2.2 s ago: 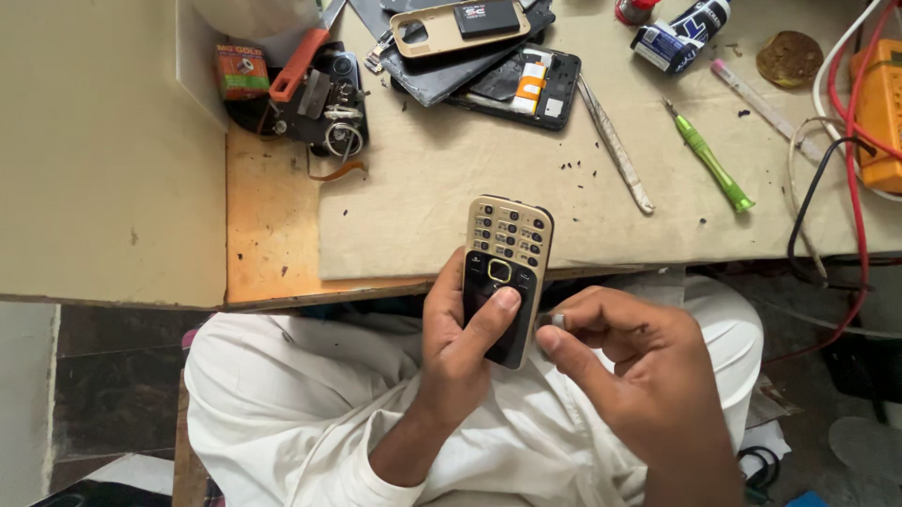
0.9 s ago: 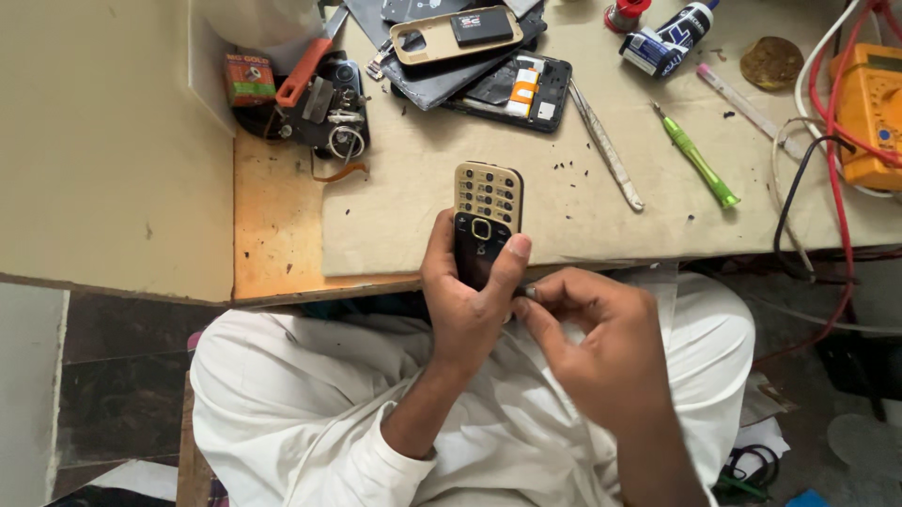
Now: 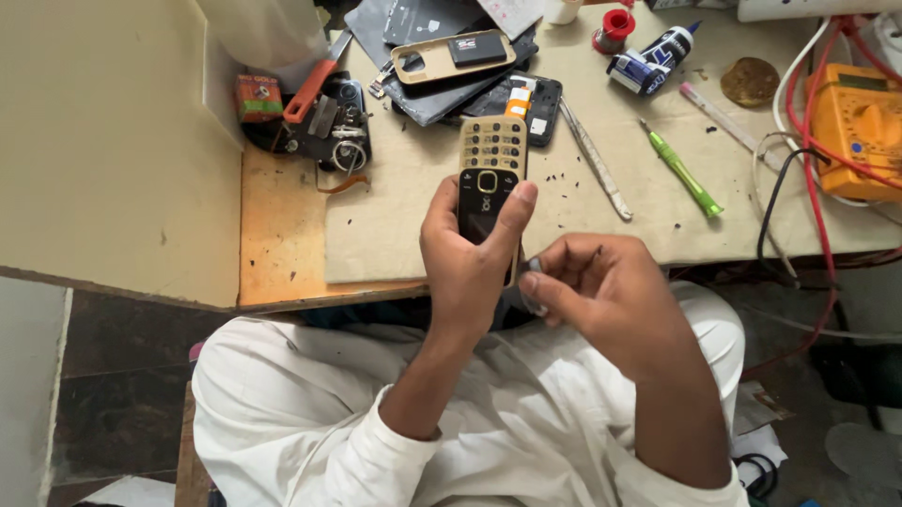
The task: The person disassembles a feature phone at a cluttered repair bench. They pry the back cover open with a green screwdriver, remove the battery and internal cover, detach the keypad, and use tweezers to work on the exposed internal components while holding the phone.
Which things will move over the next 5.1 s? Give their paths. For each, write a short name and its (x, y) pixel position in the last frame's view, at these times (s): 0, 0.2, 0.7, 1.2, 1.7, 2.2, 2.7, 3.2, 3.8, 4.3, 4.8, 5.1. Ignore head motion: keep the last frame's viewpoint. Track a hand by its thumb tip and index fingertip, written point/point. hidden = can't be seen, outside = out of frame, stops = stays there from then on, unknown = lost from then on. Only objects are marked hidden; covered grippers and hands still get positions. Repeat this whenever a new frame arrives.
black feature phone body: (493, 197) (487, 185) (478, 170) (466, 159) (448, 154) (467, 152) (477, 162) (490, 161) (513, 172) (530, 184) (537, 172) (509, 188)
gold front cover with keypad: (489, 194) (483, 182) (471, 166) (454, 159) (432, 150) (451, 149) (448, 161) (448, 179) (411, 219) (413, 224) (400, 209) (400, 209)
small metal pry blade: (531, 268) (525, 256) (521, 239) (510, 239) (531, 208) hidden hidden hidden hidden hidden hidden hidden
left hand: (525, 187)/(503, 194) (520, 175)/(501, 181) (513, 168)/(487, 168) (484, 154)/(479, 170) (447, 148)/(468, 151) (464, 159)/(471, 126) (447, 173)/(489, 159) (425, 168)/(477, 155) (380, 196)/(431, 208) (413, 206)/(407, 193) (445, 176)/(410, 153) (462, 173)/(491, 163)
right hand: (528, 285)/(532, 286) (524, 272)/(528, 275) (518, 254)/(517, 251) (503, 248)/(503, 245) (532, 198)/(541, 175) (502, 224)/(490, 184) (513, 216)/(502, 172) (539, 192)/(510, 170) (553, 190)/(532, 183) (577, 196)/(550, 186) (588, 188)/(558, 182) (559, 215)/(524, 200)

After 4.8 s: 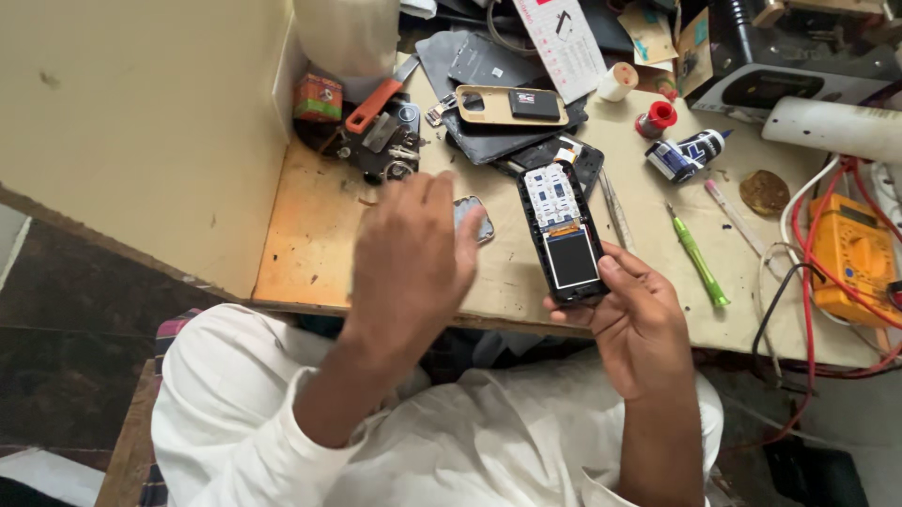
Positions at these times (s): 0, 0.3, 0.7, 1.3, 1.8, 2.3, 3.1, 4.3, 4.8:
black feature phone body: (562, 234) (538, 245) (493, 258) (505, 278) (511, 280) (516, 286) (518, 298) (534, 315) (537, 316)
metal tweezers: (617, 214) (617, 214) (617, 214) (638, 189) (606, 225) (606, 225) (624, 247) (647, 267) (635, 271)
left hand: (480, 221)/(451, 191) (500, 223)/(523, 217) (450, 220)/(513, 225) (466, 234)/(522, 250) (478, 237)/(527, 248) (489, 244)/(530, 257) (498, 248)/(540, 275) (513, 291)/(556, 293) (516, 297)/(559, 298)
right hand: (609, 261)/(580, 247) (582, 282)/(548, 259) (608, 247)/(612, 236) (647, 210)/(657, 194) (595, 247)/(599, 226) (598, 244)/(605, 229) (606, 268)/(613, 242) (637, 276)/(639, 275) (635, 286)/(634, 293)

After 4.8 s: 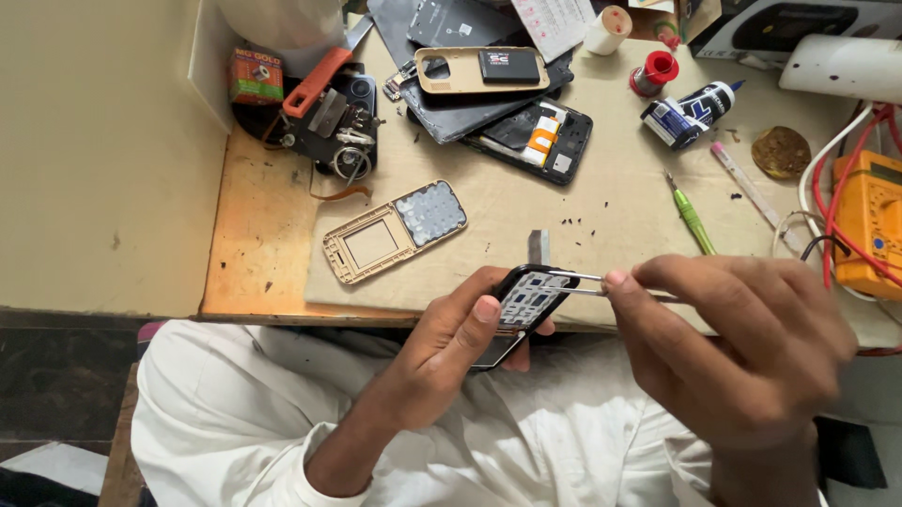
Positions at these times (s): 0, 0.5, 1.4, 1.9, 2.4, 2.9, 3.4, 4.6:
black feature phone body: (516, 315) (517, 326) (514, 311) (476, 278) (460, 280) (472, 310) (517, 389) (453, 332)
metal tweezers: (609, 286) (606, 296) (613, 294) (576, 354) (546, 369) (602, 361) (662, 427) (542, 418)
left hand: (489, 298)/(542, 291) (491, 303)/(542, 307) (476, 303)/(528, 290) (419, 250)/(505, 250) (396, 253)/(480, 239) (415, 279)/(491, 272) (473, 379)/(506, 366) (387, 307)/(469, 289)
right hand: (625, 280)/(622, 290) (615, 291)/(625, 296) (651, 304)/(653, 298) (538, 360)/(555, 336) (531, 378)/(540, 355) (556, 360)/(566, 334) (570, 380)/(570, 355) (540, 430)/(544, 404)

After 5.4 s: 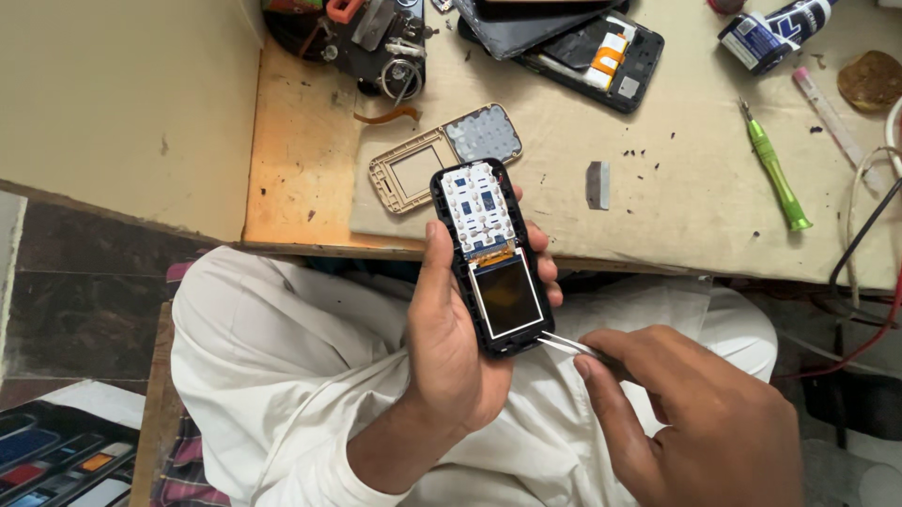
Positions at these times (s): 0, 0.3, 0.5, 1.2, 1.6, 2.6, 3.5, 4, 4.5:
black feature phone body: (492, 258) (489, 257) (477, 253) (488, 239) (537, 232) (556, 194) (544, 189) (540, 187) (539, 183)
metal tweezers: (589, 353) (587, 349) (582, 344) (617, 364) (665, 296) (614, 299) (604, 316) stops
left hand: (427, 223)/(512, 194) (424, 227)/(505, 194) (410, 233)/(490, 189) (409, 236)/(495, 189) (408, 242)/(501, 193) (498, 191)/(572, 183) (480, 198)/(574, 201) (474, 198)/(578, 203) (472, 196)/(576, 198)
right hand: (584, 363)/(594, 344) (580, 354)/(594, 337) (577, 351)/(592, 336) (541, 353)/(582, 283) (576, 315)/(600, 223) (607, 313)/(611, 289) (585, 319)/(599, 293) stops

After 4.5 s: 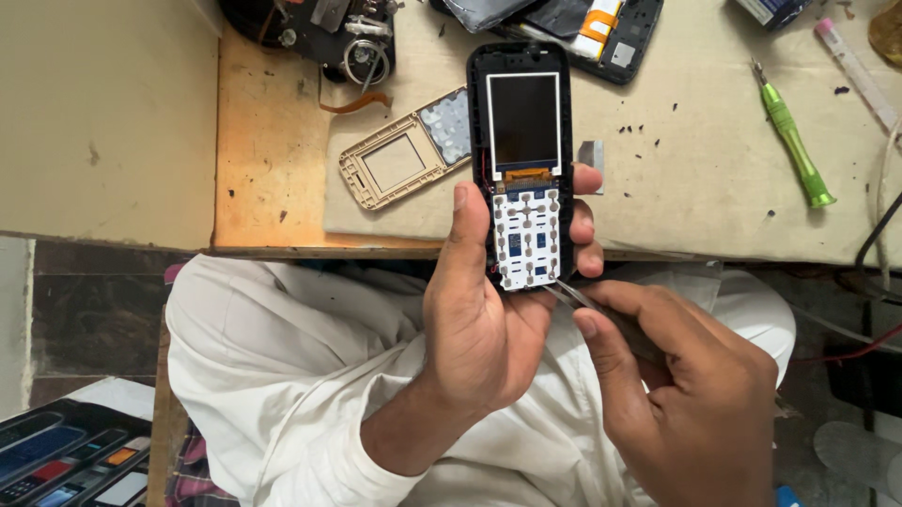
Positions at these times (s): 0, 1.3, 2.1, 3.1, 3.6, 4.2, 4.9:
black feature phone body: (523, 170) (502, 203) (478, 200) (490, 191) (540, 214) (542, 233) (569, 266)
metal tweezers: (603, 314) (591, 352) (588, 353) (599, 348) (641, 377) (617, 401) (621, 451)
left hand: (450, 188)/(565, 186) (417, 196)/(541, 167) (387, 213)/(516, 162) (404, 190)/(531, 155) (491, 207)/(561, 168) (459, 182)/(598, 175) (479, 200)/(637, 205)
right hand: (582, 315)/(596, 289) (575, 361)/(588, 332) (565, 355)/(581, 325) (578, 348)/(594, 323) (562, 339)/(600, 303) (551, 361)/(575, 307) (599, 400)/(562, 347)

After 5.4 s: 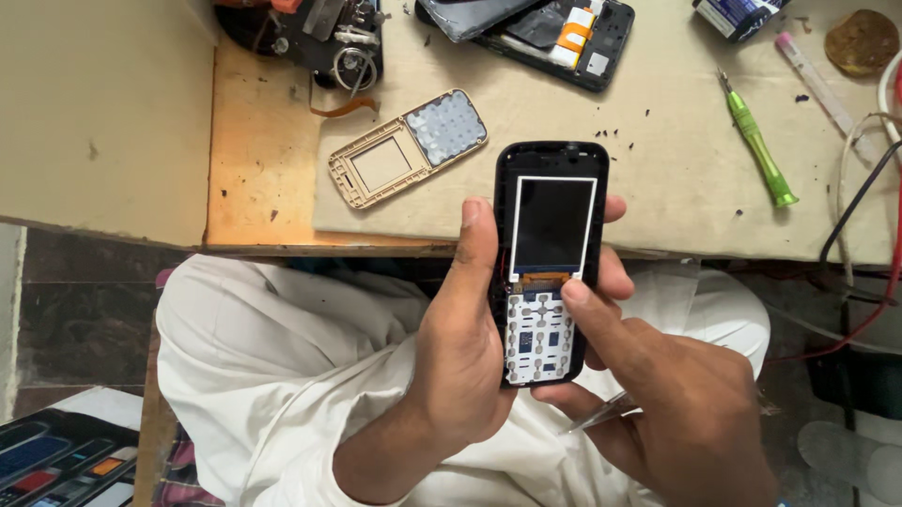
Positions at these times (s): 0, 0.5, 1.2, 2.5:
black feature phone body: (547, 268) (550, 272) (500, 255) (568, 275)
metal tweezers: (606, 413) (603, 426) (745, 229) (711, 125)
left hand: (454, 201)/(607, 207) (456, 207)/(604, 213) (427, 197)/(541, 189) (499, 219)/(605, 234)
right hand: (539, 396)/(577, 289) (537, 405)/(568, 309) (679, 255)/(720, 196) (561, 370)/(583, 295)

